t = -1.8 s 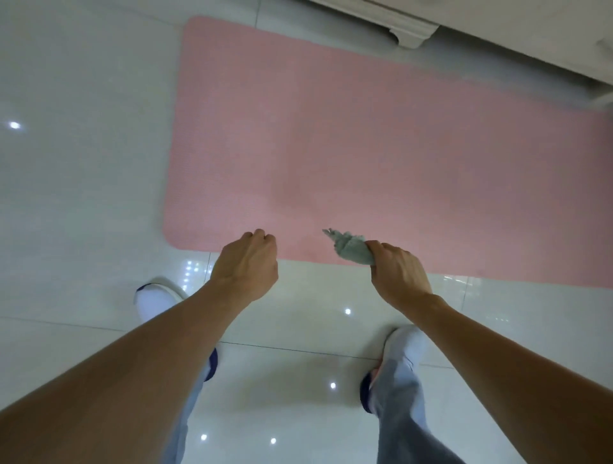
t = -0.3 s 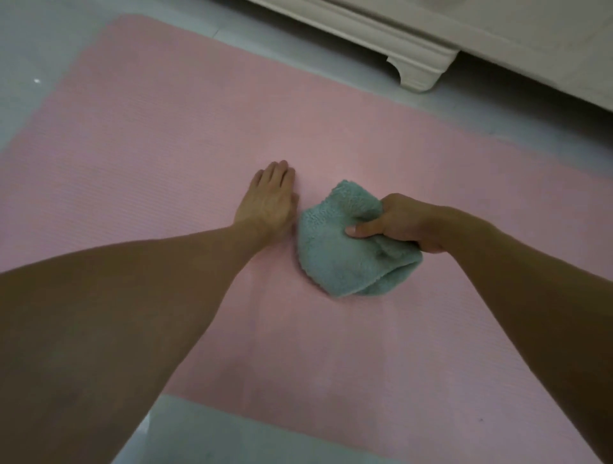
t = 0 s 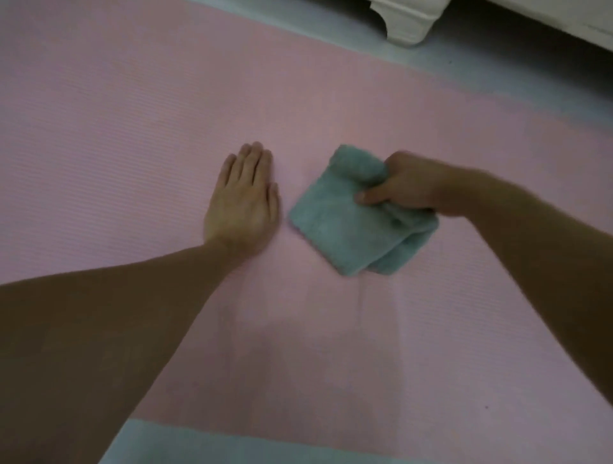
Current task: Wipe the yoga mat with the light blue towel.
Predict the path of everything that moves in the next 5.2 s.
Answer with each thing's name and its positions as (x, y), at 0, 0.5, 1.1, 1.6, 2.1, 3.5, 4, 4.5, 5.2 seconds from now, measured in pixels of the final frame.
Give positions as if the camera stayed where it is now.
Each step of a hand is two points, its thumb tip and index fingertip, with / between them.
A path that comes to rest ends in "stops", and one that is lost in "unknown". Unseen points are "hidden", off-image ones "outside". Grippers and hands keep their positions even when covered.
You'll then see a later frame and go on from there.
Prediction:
light blue towel: (360, 212) outside (329, 148) (322, 224) (311, 266) (418, 284) (425, 174) (419, 78) (404, 153)
left hand: (271, 184)/(262, 153) (270, 181)/(261, 152) (273, 183)/(264, 153) (270, 188)/(264, 156) (253, 243)/(247, 208) (355, 208)/(351, 173) (354, 209)/(345, 176) stops
right hand: (353, 200)/(367, 201) outside (334, 186)/(317, 160) (328, 259)/(309, 230) (316, 306)/(292, 267) (428, 278)/(418, 274) (422, 159)/(435, 155) (420, 103)/(416, 71) (421, 184)/(405, 146)

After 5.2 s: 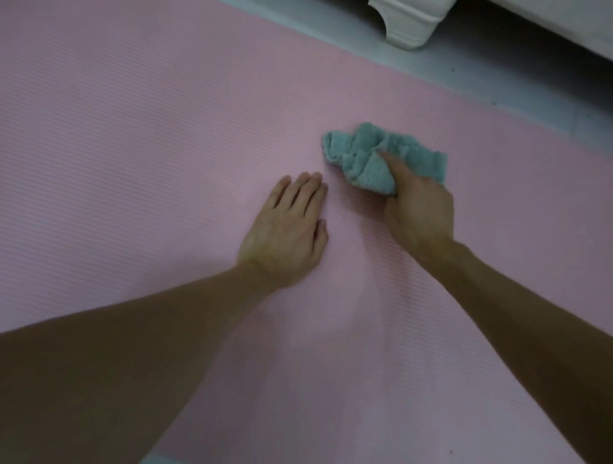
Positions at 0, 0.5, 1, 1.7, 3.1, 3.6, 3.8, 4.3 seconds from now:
light blue towel: (383, 160) (341, 313) (342, 341) (336, 461) (485, 106) (459, 180) (442, 240) (415, 355)
left hand: (321, 219)/(317, 183) (321, 218)/(317, 184) (294, 305)/(292, 263) (296, 302)/(298, 271) (385, 252)/(381, 217) (386, 256)/(381, 220) (389, 264)/(381, 224) (383, 256)/(382, 220)
right hand: (399, 194)/(385, 152) (349, 346)/(332, 305) (347, 388)/(325, 335) outside/(360, 456) (466, 114)/(480, 87) (455, 228)/(450, 184) (433, 283)/(428, 244) (412, 400)/(398, 346)

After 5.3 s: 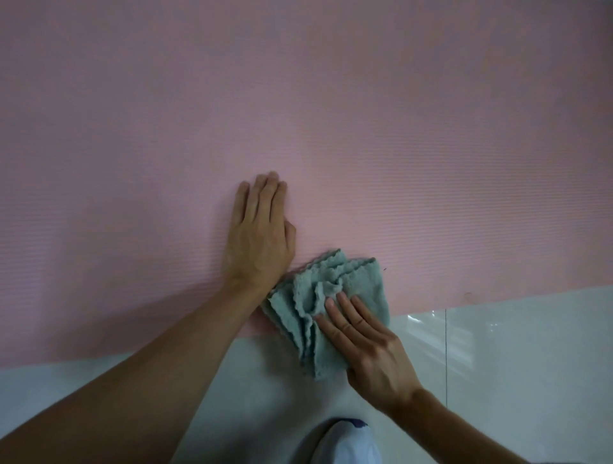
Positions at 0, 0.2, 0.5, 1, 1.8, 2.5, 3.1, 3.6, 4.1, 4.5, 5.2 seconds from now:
light blue towel: (329, 308) (327, 307) (327, 305) (505, 324) hidden hidden outside (428, 196) (424, 106) (414, 96) outside
left hand: (282, 217)/(276, 187) (282, 217)/(274, 186) (266, 243)/(271, 220) unknown
right hand: (355, 342)/(321, 309) (354, 327)/(320, 307) (358, 338)/(327, 317) unknown

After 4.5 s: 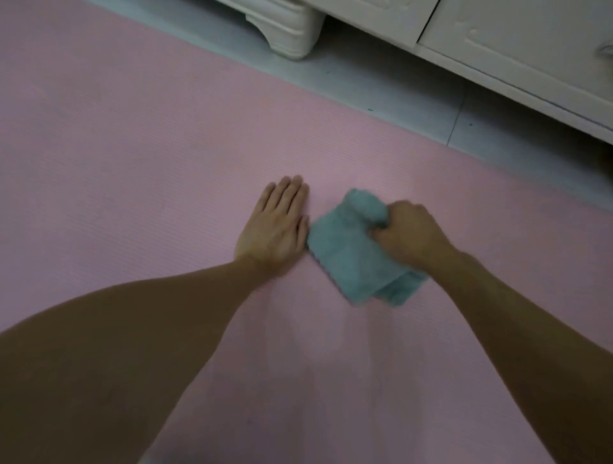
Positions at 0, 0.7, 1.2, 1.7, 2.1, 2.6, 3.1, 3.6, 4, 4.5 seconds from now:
light blue towel: (362, 249) (366, 128) (335, 199) (328, 260) (321, 277) (243, 434) outside (382, 332) (430, 298) (477, 95)
left hand: (305, 215)/(301, 184) (299, 214)/(298, 185) (303, 222)/(299, 192) (297, 219)/(297, 184) (275, 260)/(280, 230) (259, 290)/(267, 256) (257, 290)/(265, 258) (330, 284)/(337, 254) (367, 272)/(365, 240) (366, 270)/(363, 240)
right hand: (374, 226)/(381, 230) (366, 153)/(364, 119) (340, 228)/(328, 195) (319, 309)/(312, 266) (317, 324)/(306, 279) outside/(232, 436) outside (399, 324)/(394, 323) (436, 290)/(427, 284) (494, 117)/(487, 103)

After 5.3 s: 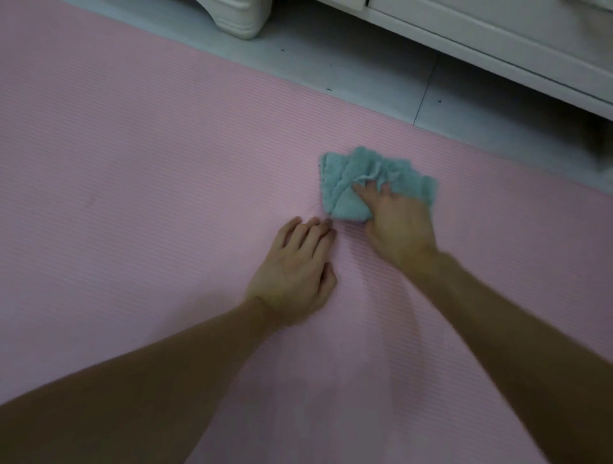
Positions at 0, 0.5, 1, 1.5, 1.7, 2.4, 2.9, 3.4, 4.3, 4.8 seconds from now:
light blue towel: (374, 185) (366, 273) (338, 323) outside outside (381, 373) (463, 309) (526, 96) (438, 201) (402, 378)
left hand: (326, 263)/(324, 231) (329, 275)/(323, 238) (290, 341)/(301, 301) (281, 329)/(297, 294) (282, 326)/(298, 293) (295, 330)/(296, 299) (383, 259)/(385, 234) (386, 258)/(381, 233) (388, 263)/(384, 235) (383, 261)/(380, 236)
right hand: (374, 211)/(360, 177) (355, 315)/(346, 275) (339, 373)/(322, 322) outside outside (402, 364)/(396, 365) (480, 306)/(470, 299) (549, 99)/(534, 89) (474, 230)/(453, 198) (403, 426)/(384, 371)

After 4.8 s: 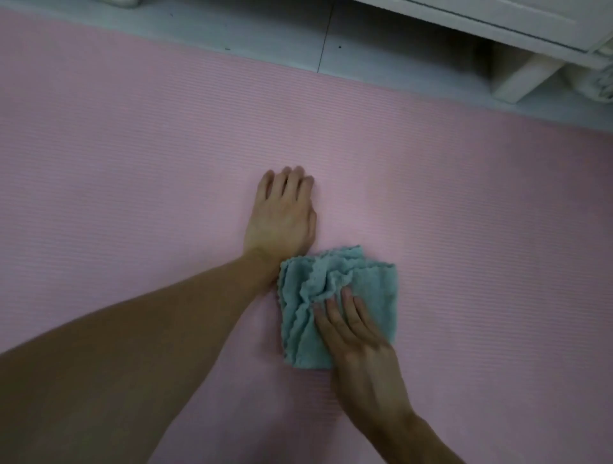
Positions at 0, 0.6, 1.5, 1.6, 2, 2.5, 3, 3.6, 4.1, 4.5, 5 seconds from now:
light blue towel: (337, 304) (338, 334) (342, 456) (341, 459) outside hidden hidden hidden (571, 327) (440, 297) (447, 302)
left hand: (305, 204)/(301, 183) (286, 315)/(279, 280) (280, 317)/(279, 283) (280, 320)/(276, 280) outside unknown
right hand: (341, 343)/(322, 304) (341, 383)/(319, 338) outside outside outside unknown

